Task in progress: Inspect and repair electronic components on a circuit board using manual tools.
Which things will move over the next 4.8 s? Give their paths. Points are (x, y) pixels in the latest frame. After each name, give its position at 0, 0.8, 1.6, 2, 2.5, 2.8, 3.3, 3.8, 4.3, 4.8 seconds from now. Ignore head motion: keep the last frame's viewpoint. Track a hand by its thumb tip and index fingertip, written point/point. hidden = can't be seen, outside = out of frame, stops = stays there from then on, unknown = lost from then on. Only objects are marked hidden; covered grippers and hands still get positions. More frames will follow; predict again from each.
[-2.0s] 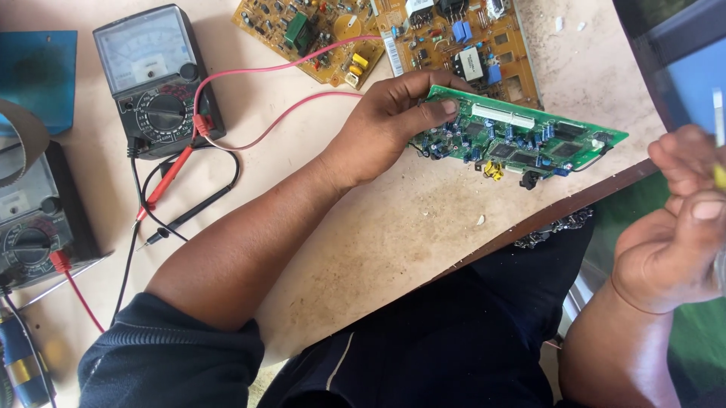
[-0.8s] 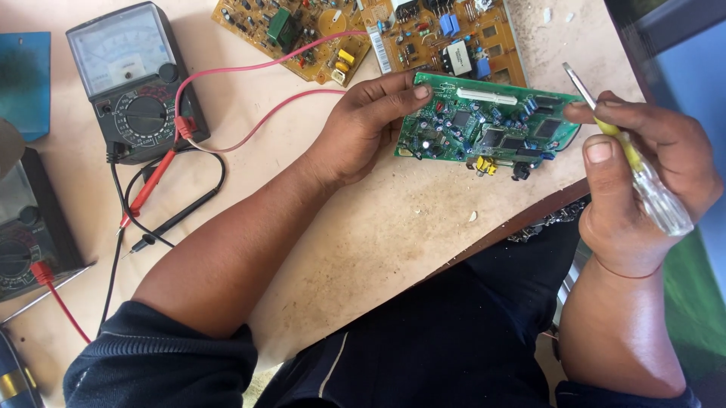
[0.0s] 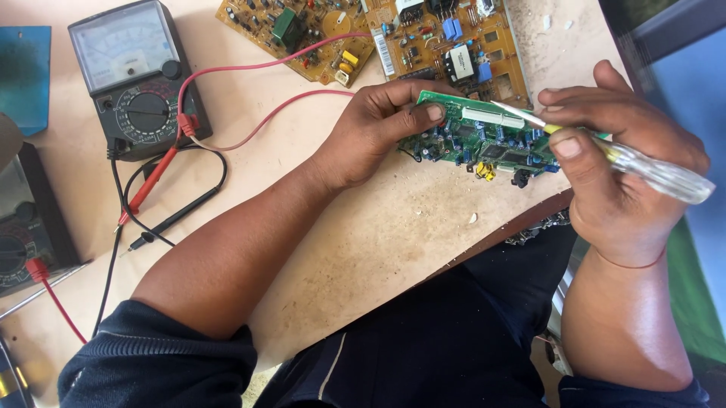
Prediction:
green circuit board: (499, 141) (470, 94) (445, 136) (441, 130) (440, 131) (441, 130) stops
clear and yellow tester screwdriver: (613, 153) (616, 106) (568, 104) (564, 103) (557, 105) (559, 105) (565, 102) stops
left hand: (438, 117)/(458, 101) (385, 75)/(393, 69) (368, 135)/(378, 111) (372, 125)/(374, 108) (371, 119)/(377, 108) (373, 115)/(380, 108) (368, 112)/(381, 104) (375, 109)/(384, 100) (377, 118)/(388, 100) (369, 123)/(388, 101)
right hand: (551, 128)/(560, 115) (556, 109)/(600, 76) (518, 110)/(543, 78) (513, 106)/(539, 78) (509, 107)/(531, 80) (512, 108)/(534, 79) (516, 104)/(539, 76) (515, 103)/(540, 73) stops

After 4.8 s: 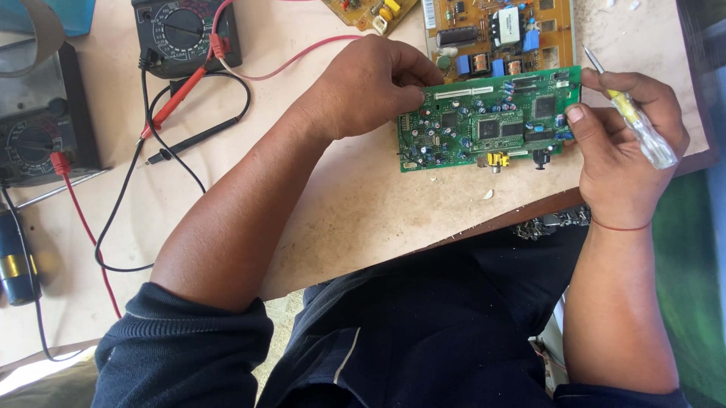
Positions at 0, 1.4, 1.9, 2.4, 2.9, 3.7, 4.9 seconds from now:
green circuit board: (488, 120) (487, 120) (491, 128) (493, 125) (498, 131) (493, 130) (488, 136)
clear and yellow tester screwdriver: (631, 113) (641, 108) (637, 116) (646, 119) (651, 121) (564, 140) (497, 138)
left hand: (409, 102)/(433, 81) (419, 92)/(422, 93) (418, 108)/(428, 97) (422, 105)/(432, 94) (426, 107)/(437, 96) (419, 114)/(432, 107) (423, 120)/(432, 108)
right hand: (571, 111)/(612, 80) (580, 107)/(623, 77) (579, 122)/(618, 87) (588, 123)/(627, 84) (595, 122)/(634, 82) (528, 135)/(542, 108) (473, 149)/(465, 122)

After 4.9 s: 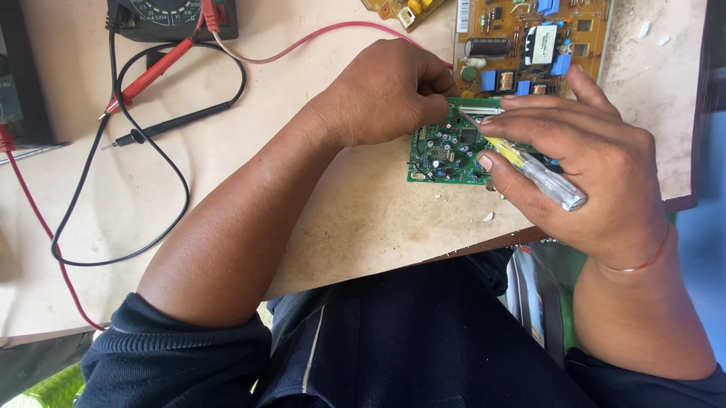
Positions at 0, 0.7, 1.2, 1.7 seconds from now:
clear and yellow tester screwdriver: (521, 160) (532, 142) (534, 147) (535, 141)
right hand: (491, 164)/(491, 136) (502, 154)/(488, 123) (498, 158)/(494, 128) (500, 153)/(493, 121)

